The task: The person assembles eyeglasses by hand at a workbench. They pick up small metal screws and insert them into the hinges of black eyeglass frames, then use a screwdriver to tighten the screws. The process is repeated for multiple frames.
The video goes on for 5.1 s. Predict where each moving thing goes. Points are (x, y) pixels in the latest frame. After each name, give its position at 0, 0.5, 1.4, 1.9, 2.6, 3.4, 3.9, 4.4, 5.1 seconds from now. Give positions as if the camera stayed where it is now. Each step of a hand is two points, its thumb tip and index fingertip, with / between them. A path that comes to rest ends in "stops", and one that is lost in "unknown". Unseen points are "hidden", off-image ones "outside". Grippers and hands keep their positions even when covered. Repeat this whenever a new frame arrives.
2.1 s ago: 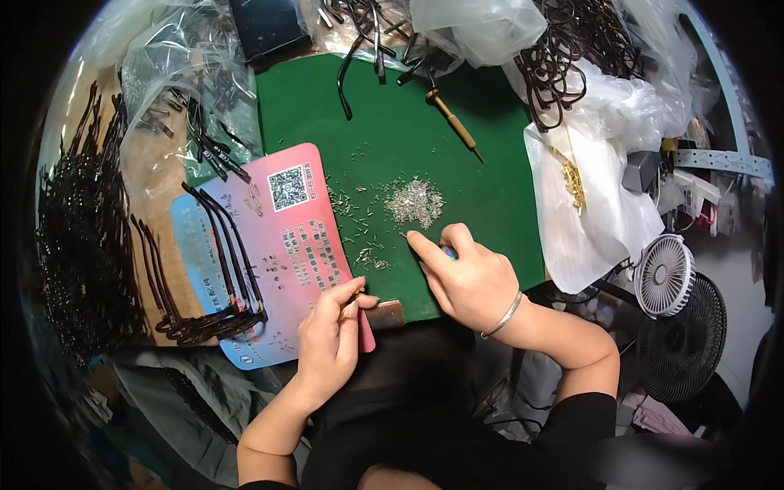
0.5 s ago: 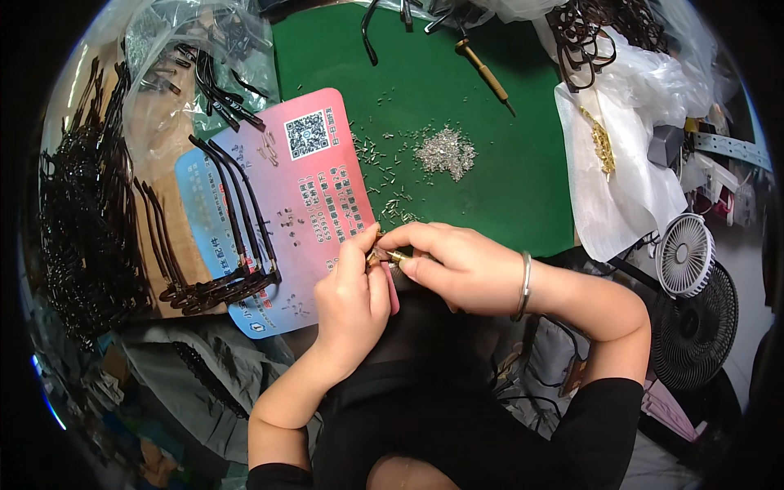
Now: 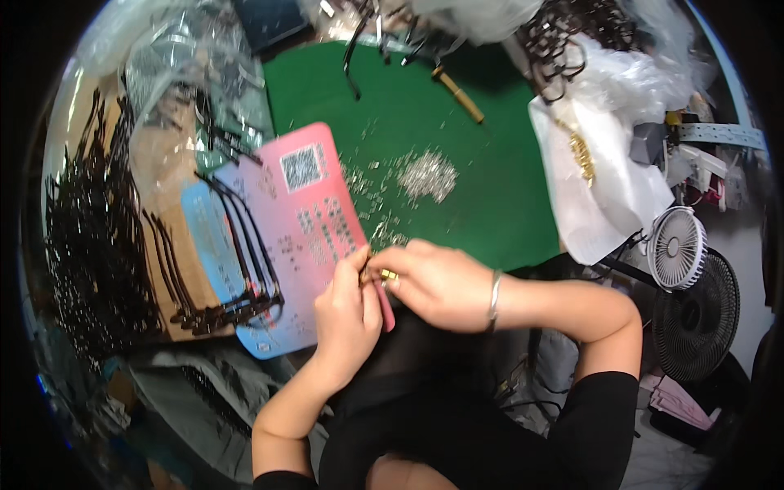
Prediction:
small brass-tipped screwdriver with blue-grey handle: (390, 277) (419, 235) (484, 287) (426, 309) (457, 244) (443, 251) (410, 265) (397, 256) (420, 254)
dark eyeglass frame front: hidden hidden (409, 247) (361, 294) (366, 321) (360, 335) (362, 337) (366, 332) (343, 260)
dark eyeglass temple arm: (365, 269) (327, 258) (262, 236) (278, 280) (325, 328) (310, 281) (287, 259) (287, 273) (283, 223)
dark eyeglass temple arm: hidden hidden (340, 316) (349, 304) (378, 312) (378, 316) (368, 309) (377, 312) (327, 247)
left hand: (363, 275)/(363, 245) (340, 263)/(354, 245) (313, 258)/(311, 254) (332, 259)/(331, 253) (334, 276)/(347, 260) (343, 276)/(350, 261) (335, 266)/(347, 259) (335, 267)/(346, 258) (310, 224)/(309, 186)
right hand: (391, 281)/(376, 266) (415, 258)/(414, 231) (472, 304)/(460, 289) (411, 328)/(400, 305) (446, 266)/(422, 236) (430, 278)/(394, 249) (402, 291)/(369, 270) (398, 283)/(382, 259) (432, 277)/(414, 244)

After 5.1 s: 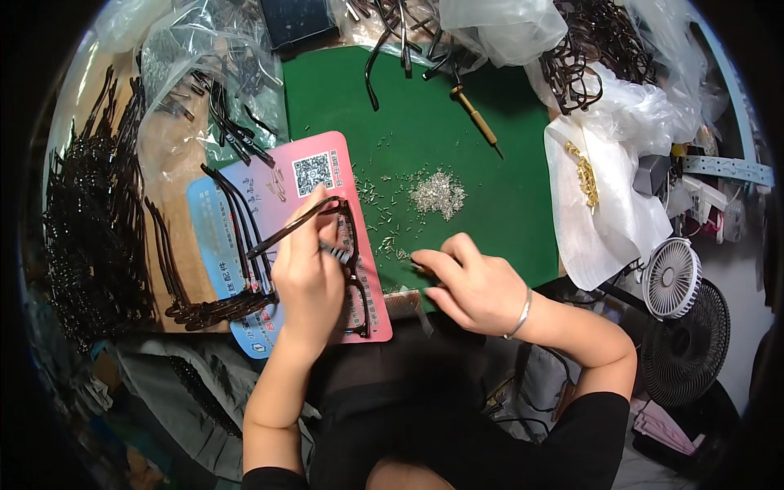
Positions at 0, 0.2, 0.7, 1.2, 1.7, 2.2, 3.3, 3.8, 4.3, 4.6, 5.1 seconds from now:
small brass-tipped screwdriver with blue-grey handle: (425, 268) (469, 244) (463, 248) (424, 303) (416, 311) (401, 300) (423, 287) (438, 284) (567, 149) (578, 152) (437, 299)
dark eyeglass frame front: (352, 268) (350, 268) (352, 259) (347, 255) (346, 256) (351, 254) (245, 308) (252, 308) stops
dark eyeglass temple arm: (294, 225) (290, 229) (300, 222) (268, 208) (265, 208) (285, 197) (161, 258) hidden hidden hidden hidden
dark eyeglass temple arm: (336, 254) (318, 380) (358, 389) (354, 387) (350, 393) (348, 386) (267, 228) stops
dark eyeglass temple arm: hidden hidden hidden hidden hidden hidden hidden (267, 143) (314, 216) (346, 261) (395, 326)
left hand: (320, 229)/(324, 191) (324, 281)/(334, 249) (365, 336)/(366, 329) (364, 324)/(362, 323) (362, 323)/(360, 322) (365, 323)/(363, 322) (284, 306)/(274, 292) (250, 145)/(257, 132) (339, 319)/(351, 298) (360, 320)/(365, 296) (396, 336)/(407, 316)
right hand: (434, 291)/(421, 258) (453, 264)/(439, 231) (452, 262)/(429, 233) (418, 324)/(382, 307) (410, 329)/(384, 319) (403, 325)/(381, 306) (424, 306)/(415, 278) (436, 304)/(430, 278) (566, 152)/(573, 150) (572, 162)/(573, 158) (411, 317)/(413, 305)

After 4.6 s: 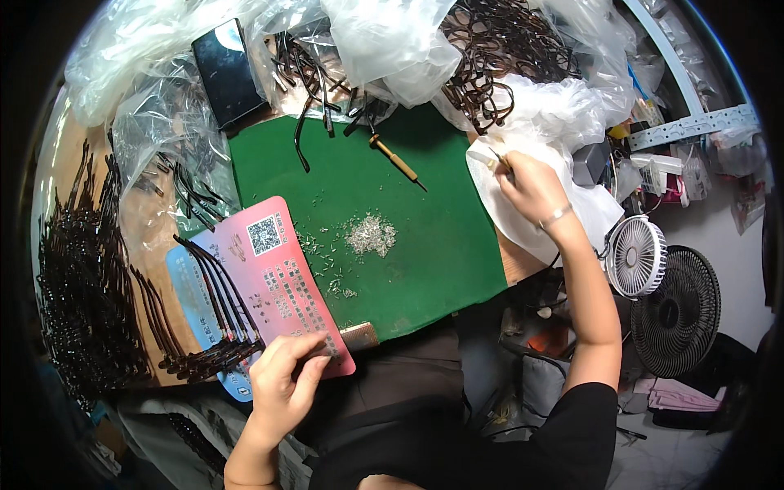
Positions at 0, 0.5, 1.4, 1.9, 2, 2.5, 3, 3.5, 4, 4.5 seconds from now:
small brass-tipped screwdriver with blue-grey handle: (505, 167) (380, 327) (387, 356) (378, 334) (378, 334) (407, 281) (408, 282) (403, 286) (378, 321) (348, 330)
dark eyeglass temple arm: (299, 305) (352, 356) (321, 411) (363, 380) (356, 373) (327, 321) (329, 324) (327, 321) (328, 322) (333, 317)
left hand: (319, 354)/(319, 333) (353, 364)/(362, 347) (357, 377)/(376, 373) (362, 384)/(375, 367) (358, 378)/(369, 358) (323, 331)/(324, 310) (324, 336)/(326, 312) (323, 331)/(325, 311) (328, 327)/(324, 307) (331, 327)/(325, 305)
right hand: (500, 178)/(501, 173) (361, 346)/(361, 335) (378, 364)/(376, 356) (370, 378)/(370, 345) (366, 374)/(368, 331) (392, 299)/(373, 273) (398, 299)/(376, 275) (401, 300)/(372, 277) (368, 345)/(340, 325) (355, 341)/(337, 321)

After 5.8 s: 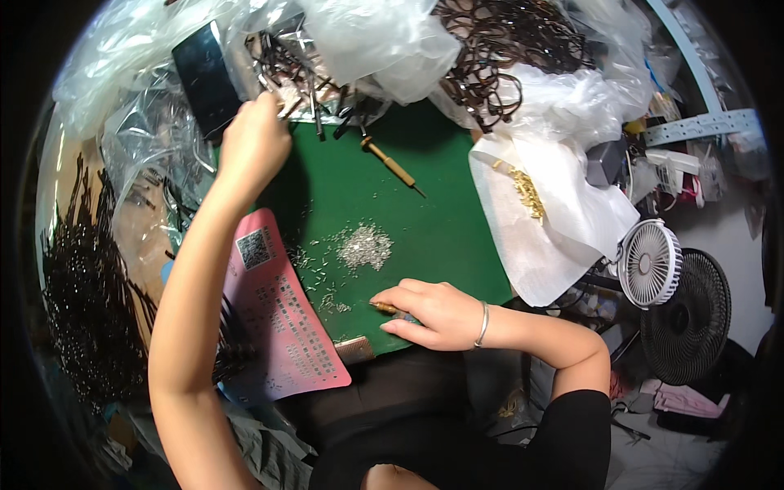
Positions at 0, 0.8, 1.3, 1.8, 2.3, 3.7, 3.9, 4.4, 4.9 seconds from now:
small brass-tipped screwdriver with blue-grey handle: (394, 311) (510, 194) (513, 186) (385, 335) (376, 325) (404, 283) (407, 281) (391, 285) (365, 329)
dark eyeglass temple arm: hidden hidden (308, 367) (321, 375) (317, 369) (315, 357) (315, 356) hidden hidden
dark eyeglass temple arm: (282, 108) (312, 356) (328, 379) (350, 369) (346, 368) (329, 330) (329, 330) (322, 330) (324, 327)
left hand: (274, 117)/(270, 108) (318, 369)/(315, 329) (330, 361)/(338, 336) (343, 376)/(363, 355) (339, 372)/(363, 358) (323, 343)/(323, 316) (323, 343)/(322, 317) (320, 341)/(320, 317) (322, 338)/(316, 314)
right hand: (391, 325)/(384, 301) (500, 195)/(508, 191) (499, 193)/(500, 181) (361, 362)/(359, 349) (353, 354)/(357, 346) (393, 300)/(372, 274) (396, 299)/(373, 272) (400, 296)/(368, 274) (355, 354)/(334, 333)

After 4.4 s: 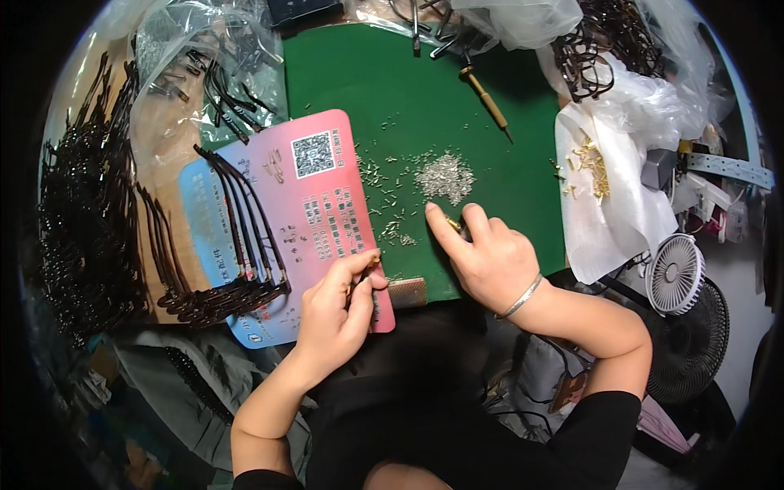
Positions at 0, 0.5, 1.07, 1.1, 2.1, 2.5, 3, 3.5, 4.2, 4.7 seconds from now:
small brass-tipped screwdriver with blue-grey handle: (457, 228) (426, 272) (419, 278) (416, 278) (418, 252) (592, 108) (585, 139) (575, 174) (442, 253) (447, 245)
dark eyeglass temple arm: hidden hidden hidden hidden (333, 248) (362, 357) (364, 321) (357, 314) (375, 303) (378, 313)
dark eyeglass temple arm: (369, 267) (372, 264) (369, 261) (370, 261) (346, 232) (368, 338) (330, 256) (281, 278) (285, 280) (322, 321)
dark eyeglass frame front: hidden hidden hidden hidden hidden (585, 78) (539, 132) (553, 175) (376, 307) (361, 331)
dark eyeglass frame front: hidden hidden hidden hidden hidden hidden (543, 88) (534, 116) stops
left hand: (364, 280)/(371, 251) (369, 276)/(369, 246) (366, 275)/(368, 245) (367, 274)/(369, 245) (344, 256)/(357, 229) (347, 337)/(353, 257) (355, 264)/(351, 264) (341, 273)/(337, 262) (341, 256)/(342, 247) (333, 274)/(355, 255)
right hand: (461, 242)/(436, 210) (407, 300)/(388, 272) (405, 293)/(379, 262) (402, 291)/(377, 258) (426, 271)/(415, 236) (565, 105)/(574, 104) (536, 145)/(541, 136) (549, 185)/(554, 158) (438, 274)/(436, 237) (435, 259)/(412, 230)

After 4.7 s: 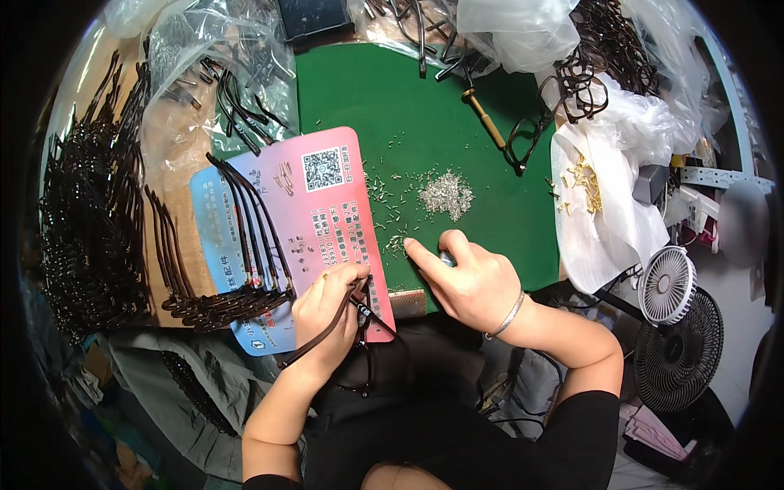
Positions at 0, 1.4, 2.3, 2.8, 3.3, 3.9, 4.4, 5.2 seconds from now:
small brass-tipped screwdriver with blue-grey handle: (446, 258) (411, 273) (410, 274) (434, 254) (460, 248) (459, 252) (423, 308) (399, 300)
dark eyeglass temple arm: (380, 322) (379, 329) (382, 319) (332, 325) (370, 385) (349, 397) (352, 396) (346, 388)
dark eyeglass temple arm: (326, 328) (289, 280) (298, 288) (292, 254) (297, 253) (261, 199) (249, 191) (254, 191)
dark eyeglass frame front: (363, 339) (358, 344) (365, 339) (361, 281) (357, 281) (346, 255) stops
left hand: (337, 284)/(359, 266) (339, 287)/(357, 266) (340, 279)/(361, 263) (327, 269)/(321, 223) (379, 361)/(376, 358) (377, 333)/(370, 325) (370, 324)/(364, 320) (367, 323)/(360, 322)
right hand: (434, 272)/(413, 244) (403, 300)/(374, 279) (407, 287)/(385, 265) (436, 274)/(433, 229) (445, 260)/(428, 230) (447, 269)/(420, 237) (418, 327)/(389, 316) (409, 320)/(386, 306)

